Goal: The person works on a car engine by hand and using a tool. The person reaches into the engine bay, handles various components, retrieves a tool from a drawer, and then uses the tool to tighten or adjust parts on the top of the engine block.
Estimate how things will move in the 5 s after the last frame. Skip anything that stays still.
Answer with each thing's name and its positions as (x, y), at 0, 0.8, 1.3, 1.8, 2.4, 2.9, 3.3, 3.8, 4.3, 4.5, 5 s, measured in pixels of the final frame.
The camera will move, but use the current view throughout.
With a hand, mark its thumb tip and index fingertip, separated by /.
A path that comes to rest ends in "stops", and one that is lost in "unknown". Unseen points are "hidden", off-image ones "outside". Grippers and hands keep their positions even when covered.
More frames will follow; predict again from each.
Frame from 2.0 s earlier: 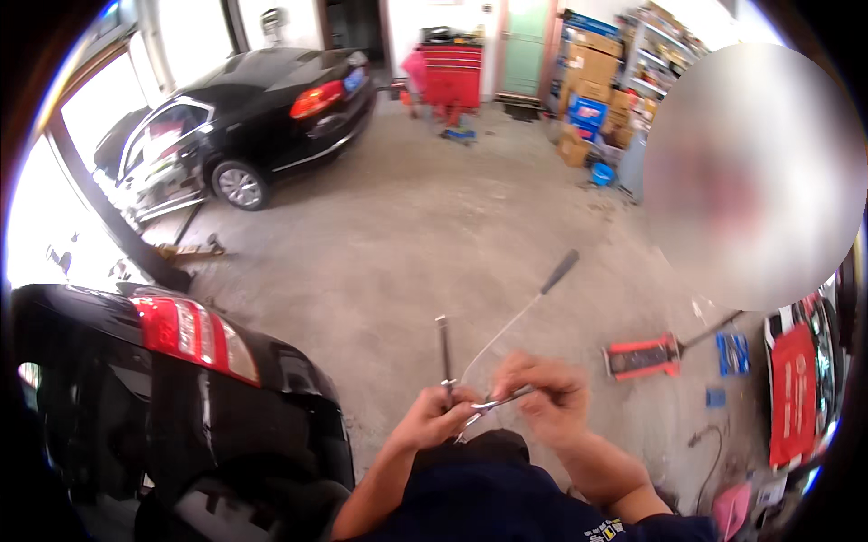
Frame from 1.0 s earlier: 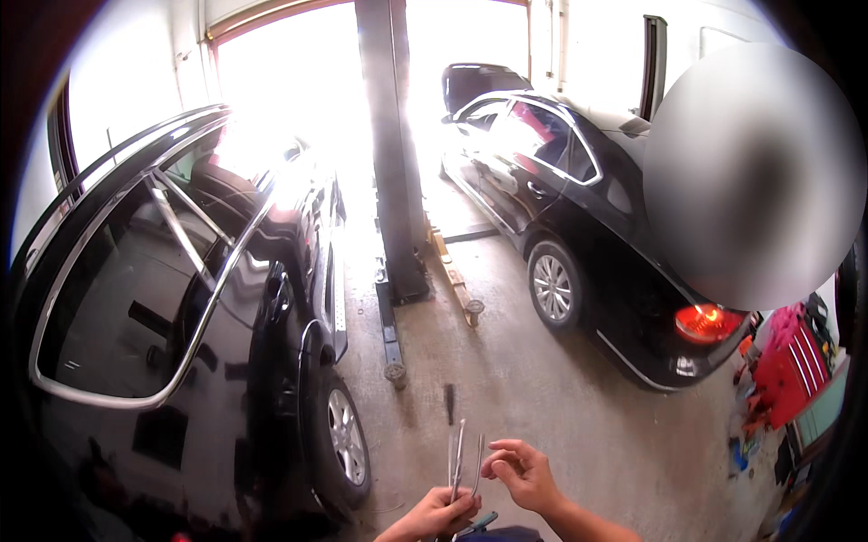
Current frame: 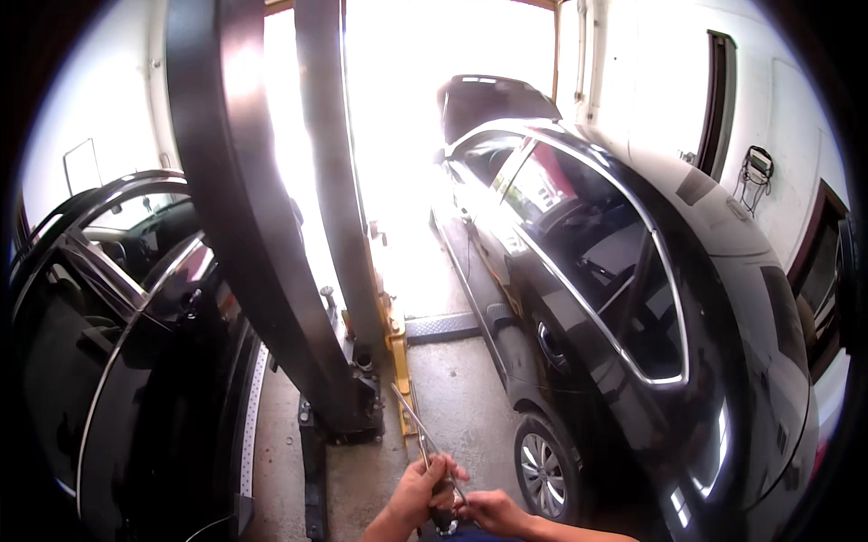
flexible metal pickup tool with black handle: (448, 474) (451, 213) (417, 172) (404, 146) (411, 135) (410, 126) (413, 121) (439, 118) (464, 124) (472, 127) (483, 131)
ratchet wrench with long socket driver extension: (433, 481) (418, 215) (393, 178) (396, 143) (406, 130) (408, 125) (410, 117) (441, 115) (470, 120) (482, 126) (495, 130)
left hand: (438, 456)/(454, 464) (410, 204)/(421, 209) (390, 171)/(396, 177) (396, 139)/(399, 142) (409, 128)/(411, 130) (411, 122)/(413, 125) (413, 115)/(414, 117) (444, 113)/(446, 115) (476, 119)/(476, 121) (486, 126)/(486, 127) (499, 131)/(498, 131)
right hand: (466, 508)/(460, 508) (452, 224)/(449, 227) (422, 176)/(420, 179) (413, 151)/(411, 153) (414, 142)/(412, 143) (411, 127)/(410, 128) (414, 124)/(413, 126) (435, 122)/(435, 124) (455, 129)/(456, 130) (462, 128)/(462, 130) (471, 131)/(471, 132)

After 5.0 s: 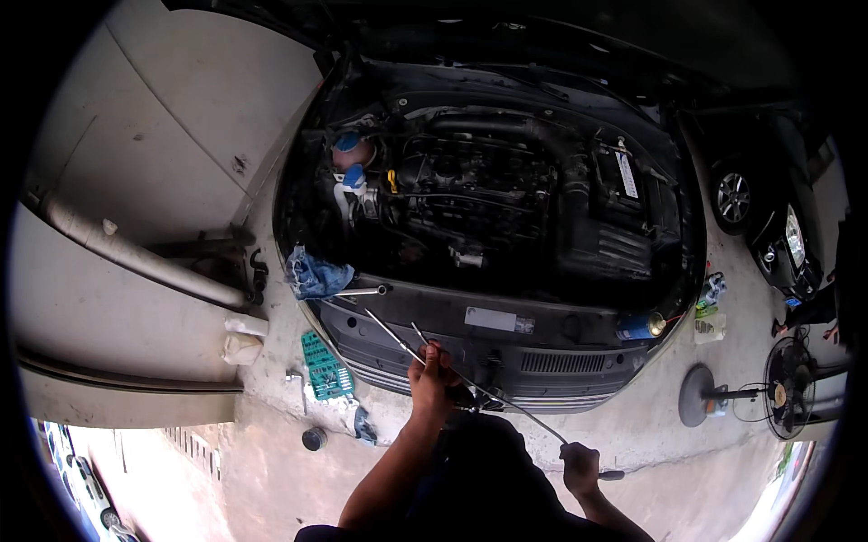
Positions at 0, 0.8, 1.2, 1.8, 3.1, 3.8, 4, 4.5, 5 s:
flexible metal pickup tool with black handle: (515, 406) (517, 205) (490, 174) (484, 177) (480, 175) (475, 168) (473, 170) (467, 173) (469, 180)
ratchet wrench with long socket driver extension: (445, 379) (409, 338) (392, 340) hidden hidden hidden hidden hidden hidden
left hand: (431, 343)/(439, 347) (396, 317)/(411, 323) (384, 325)/(394, 331) (383, 330)/(380, 337) (399, 222)/(402, 225) (392, 225)/(390, 230) (393, 224)/(390, 232) (393, 223)/(389, 232) (393, 229)/(387, 239)
right hand: (566, 446)/(561, 453) (557, 228)/(553, 229) (513, 170)/(513, 176) (500, 171)/(504, 177) stops

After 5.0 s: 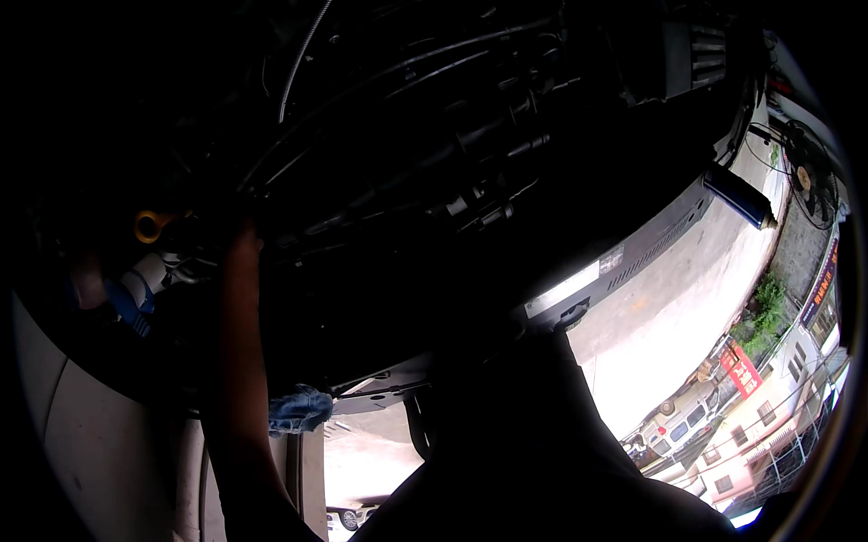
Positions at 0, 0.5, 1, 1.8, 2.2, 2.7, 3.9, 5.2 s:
flexible metal pickup tool with black handle: (308, 41) (247, 23) outside outside outside outside (745, 139) (630, 287)
left hand: (236, 189)/(242, 199) (251, 198)/(254, 192) (242, 203)/(246, 202) (216, 211)/(226, 200) (244, 209)/(244, 214) (266, 196)/(272, 197) (205, 294)/(221, 253) (420, 369)/(397, 372)

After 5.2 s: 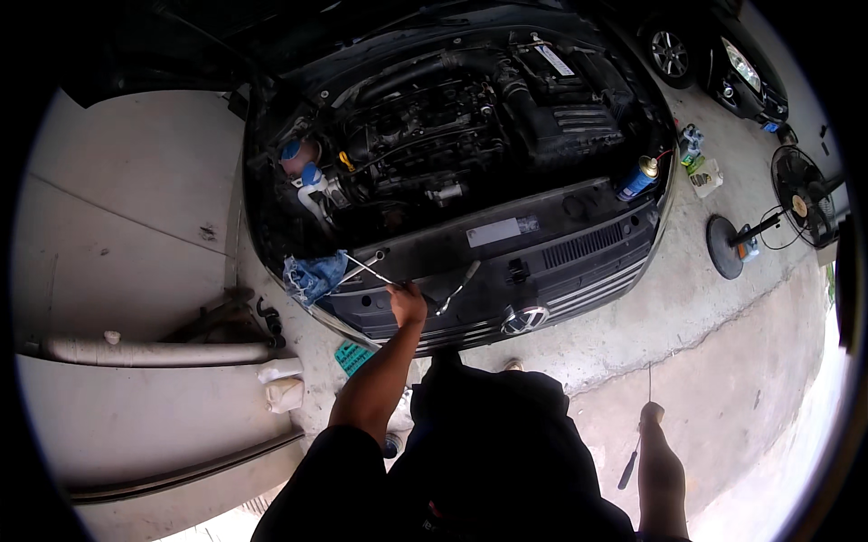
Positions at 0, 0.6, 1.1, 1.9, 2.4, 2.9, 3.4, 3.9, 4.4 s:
ratchet wrench with long socket driver extension: (414, 294) (498, 347) (489, 307) (423, 246) (452, 219) (448, 209) (443, 199) (444, 199) (438, 187)
left hand: (406, 282)/(393, 286) (501, 332)/(491, 333) (467, 276)/(468, 289) (371, 159)/(372, 167) (429, 174)/(437, 181) (446, 184)/(451, 200) (441, 180)/(447, 194) (440, 183)/(445, 196) (433, 170)/(435, 179)
right hand: (644, 404)/(643, 408) (565, 389)/(588, 354) (487, 355)/(504, 322) (430, 289)/(443, 265) (443, 224)/(451, 204) (440, 201)/(445, 189) (436, 192)/(441, 182) (435, 193)/(440, 179) (433, 177)/(434, 177)

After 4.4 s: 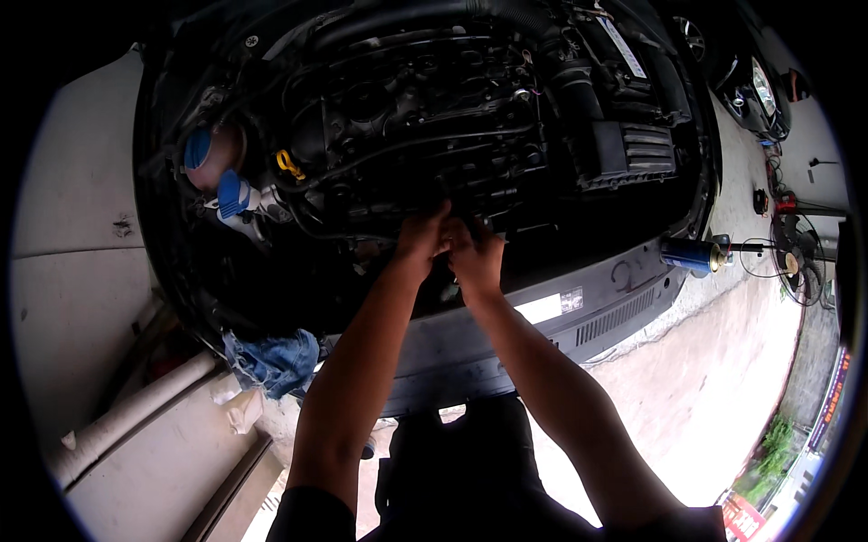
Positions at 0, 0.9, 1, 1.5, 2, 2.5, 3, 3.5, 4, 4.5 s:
ratchet wrench with long socket driver extension: (454, 236) (407, 219) (411, 219) (456, 242) (438, 236) (442, 240) (442, 237) (440, 236) (434, 245) (441, 244)
left hand: (444, 199)/(447, 216) (398, 189)/(412, 195) (410, 184)/(419, 189) (429, 218)/(448, 180) (402, 185)/(411, 170) (398, 188)/(421, 170) (397, 189)/(421, 171) (394, 189)/(417, 172) (418, 206)/(438, 184) (463, 204)/(466, 183)
right hand: (450, 222)/(448, 216) (397, 230)/(419, 211) (404, 229)/(422, 208) (443, 225)/(444, 225) (432, 235)/(450, 237) (435, 241)/(457, 239) (435, 239)/(458, 234) (437, 252)/(451, 230) (454, 227)/(445, 231) (461, 227)/(461, 227)

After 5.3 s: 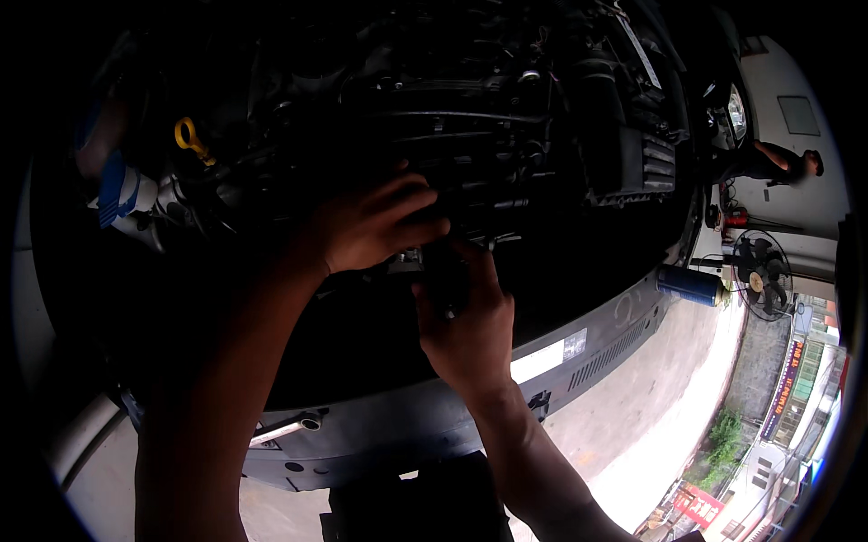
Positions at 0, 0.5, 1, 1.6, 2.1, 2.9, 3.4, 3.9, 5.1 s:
ratchet wrench with long socket driver extension: (446, 278) (444, 263) (458, 261) (441, 258) (445, 251) (458, 238) (474, 235) (466, 254) (471, 231)
left hand: (402, 234)/(435, 222) (418, 233)/(435, 208) (424, 236)/(450, 210) (415, 223)/(444, 206) (419, 229)/(444, 204) (432, 216)/(441, 184) (446, 222)/(447, 172) (449, 230)/(465, 208) (446, 223)/(456, 193)
right hand: (422, 272)/(447, 245) (413, 282)/(433, 220) (460, 259)/(448, 215) (405, 285)/(436, 205) (422, 282)/(445, 212) (448, 256)/(454, 202) (483, 236)/(467, 201) (485, 274)/(466, 194) (445, 267)/(459, 198)

